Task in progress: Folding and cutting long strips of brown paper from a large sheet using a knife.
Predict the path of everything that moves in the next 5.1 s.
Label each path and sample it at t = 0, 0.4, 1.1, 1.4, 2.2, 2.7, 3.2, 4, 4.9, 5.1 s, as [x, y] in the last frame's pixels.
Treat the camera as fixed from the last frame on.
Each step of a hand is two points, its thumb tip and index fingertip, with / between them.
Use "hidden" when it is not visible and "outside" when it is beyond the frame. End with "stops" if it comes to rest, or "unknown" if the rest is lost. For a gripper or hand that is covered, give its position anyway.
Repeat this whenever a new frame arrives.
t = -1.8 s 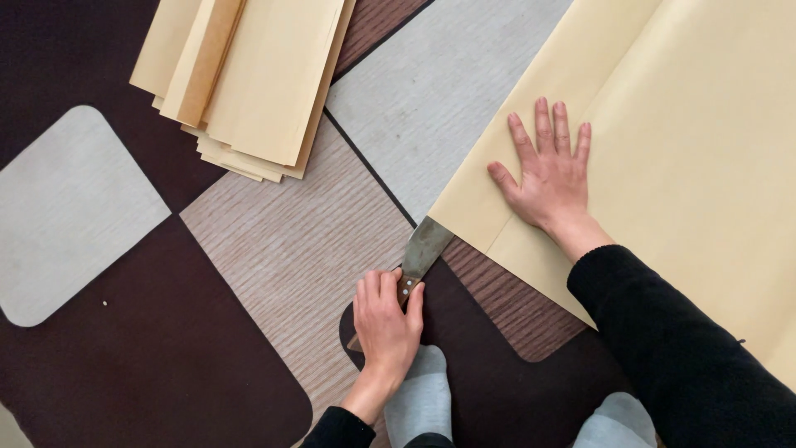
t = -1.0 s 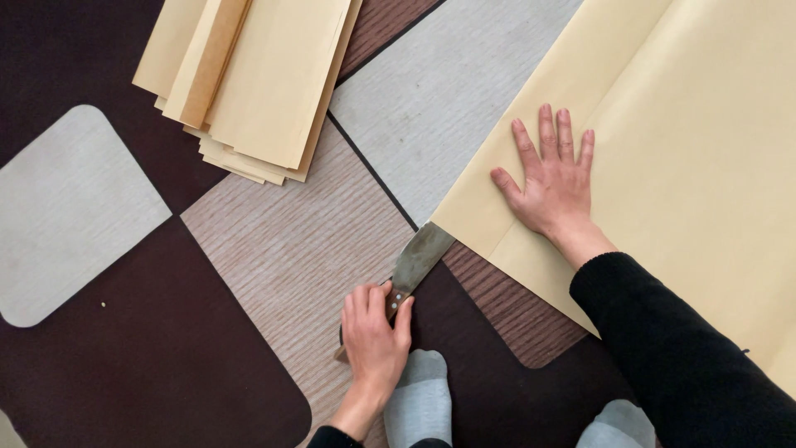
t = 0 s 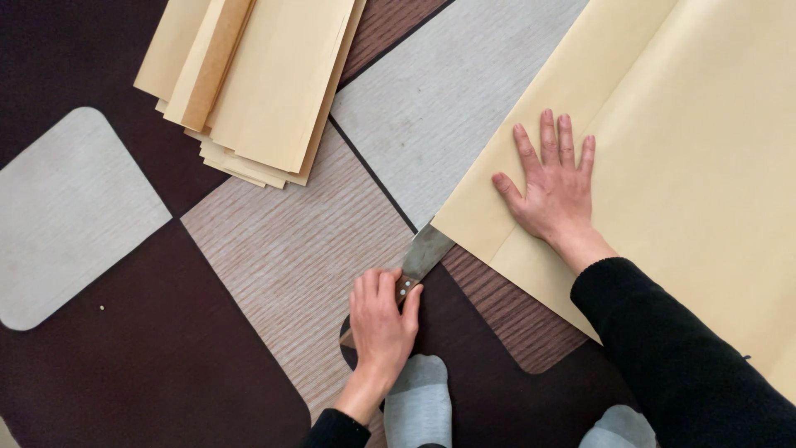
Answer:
knife with wooden handle: [412, 271] [407, 269] [407, 270] [409, 267] [419, 229] [433, 194] [440, 180] [443, 170] [451, 168] [456, 157]
long brown paper strip: [588, 65] [588, 65] [587, 68] [585, 75] [574, 76] stops
large brown paper sheet: [703, 173] [703, 173] [712, 177] [713, 182] [725, 198] stops
left hand: [416, 288]/[399, 274] [412, 288]/[394, 273] [412, 292]/[394, 276] [412, 287]/[395, 271] [426, 255]/[406, 239] [437, 222]/[417, 202] [487, 231]/[492, 206] [441, 199]/[425, 165] [446, 196]/[432, 172] [453, 185]/[440, 160]
right hand: [496, 175]/[522, 125] [495, 176]/[521, 125] [495, 192]/[526, 136] [494, 196]/[527, 138] [491, 197]/[529, 142] [490, 197]/[529, 141] [496, 186]/[525, 139] [549, 51]/[579, 6] [555, 44]/[584, 4] [556, 43]/[590, 3]

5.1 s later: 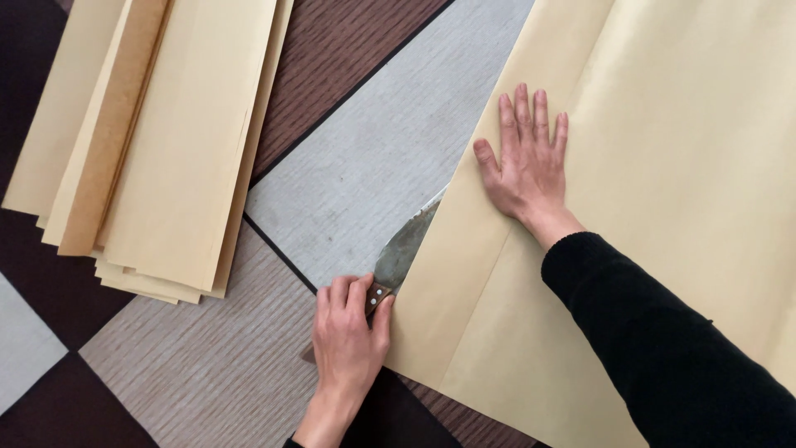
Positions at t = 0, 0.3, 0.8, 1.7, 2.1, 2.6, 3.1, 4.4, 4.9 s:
knife with wooden handle: [388, 273] [396, 249] [414, 205] [428, 179] [436, 160] [450, 122] [470, 83] [490, 25] outside
left hand: [388, 301]/[371, 275] [395, 277]/[379, 254] [417, 236]/[399, 213] [429, 211]/[412, 190] [434, 193]/[418, 171] [451, 156]/[434, 133] [470, 116]/[453, 96] [486, 59]/[471, 39] [495, 16]/outside

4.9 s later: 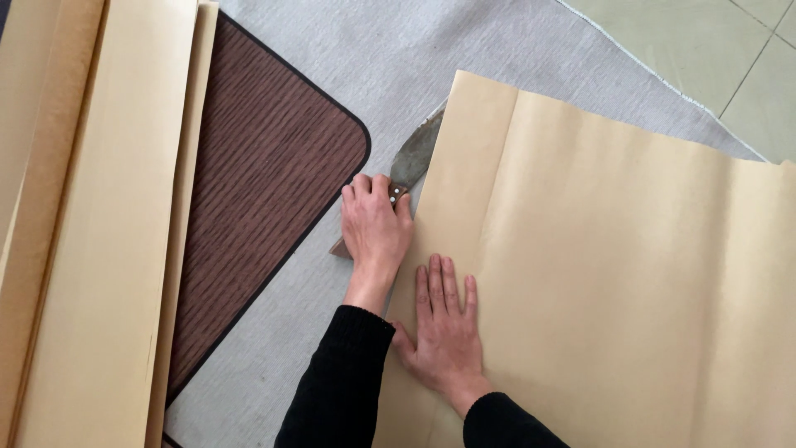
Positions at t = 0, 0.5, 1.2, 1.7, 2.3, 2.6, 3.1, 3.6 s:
knife with wooden handle: [405, 173] [409, 141] [322, 274] [315, 289] stops
long brown paper strip: [433, 289] [433, 289] [433, 289] [433, 289] [425, 299] [395, 326] [378, 372] [196, 408]
left hand: [402, 200]/[388, 185] [405, 168]/[391, 156] [331, 317]/[290, 294] outside outside outside outside outside
right hand: [392, 323]/[422, 267] [392, 324]/[421, 266] [410, 328]/[426, 312] [415, 333]/[433, 296] outside/[449, 421] outside/[437, 422] [410, 412]/[408, 394] [182, 445]/[196, 381]

